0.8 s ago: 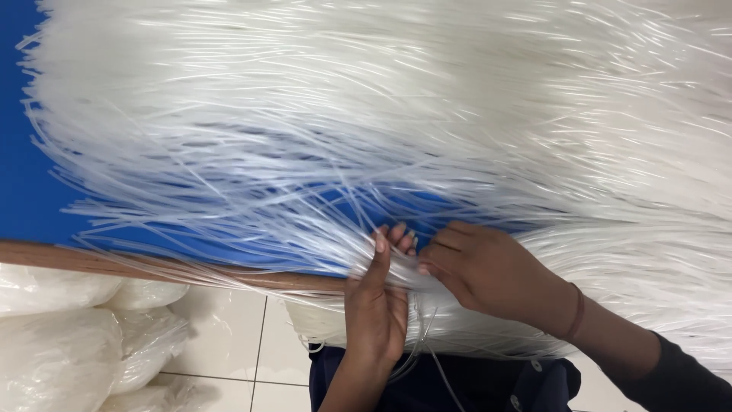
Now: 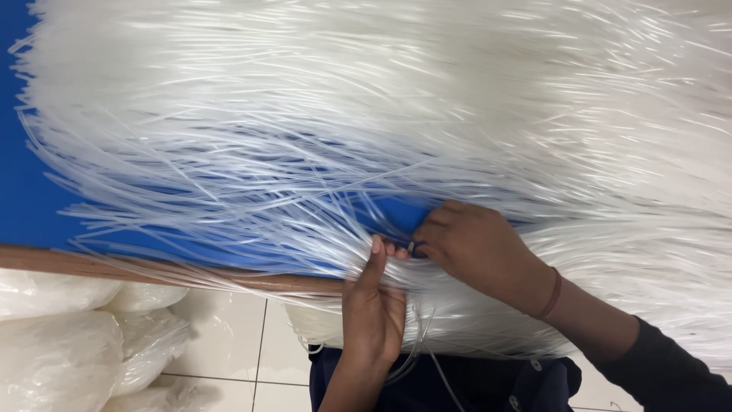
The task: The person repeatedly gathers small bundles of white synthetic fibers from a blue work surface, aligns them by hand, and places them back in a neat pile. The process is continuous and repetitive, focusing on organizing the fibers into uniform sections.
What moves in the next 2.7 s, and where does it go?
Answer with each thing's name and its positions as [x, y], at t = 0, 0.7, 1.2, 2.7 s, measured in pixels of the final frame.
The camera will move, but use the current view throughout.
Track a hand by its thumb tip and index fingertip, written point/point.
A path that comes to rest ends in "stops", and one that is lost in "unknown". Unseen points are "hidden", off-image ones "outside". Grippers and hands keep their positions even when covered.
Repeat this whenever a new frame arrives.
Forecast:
right hand: [422, 249]/[422, 232] [422, 232]/[428, 222] [427, 247]/[432, 241] [430, 226]/[427, 223]

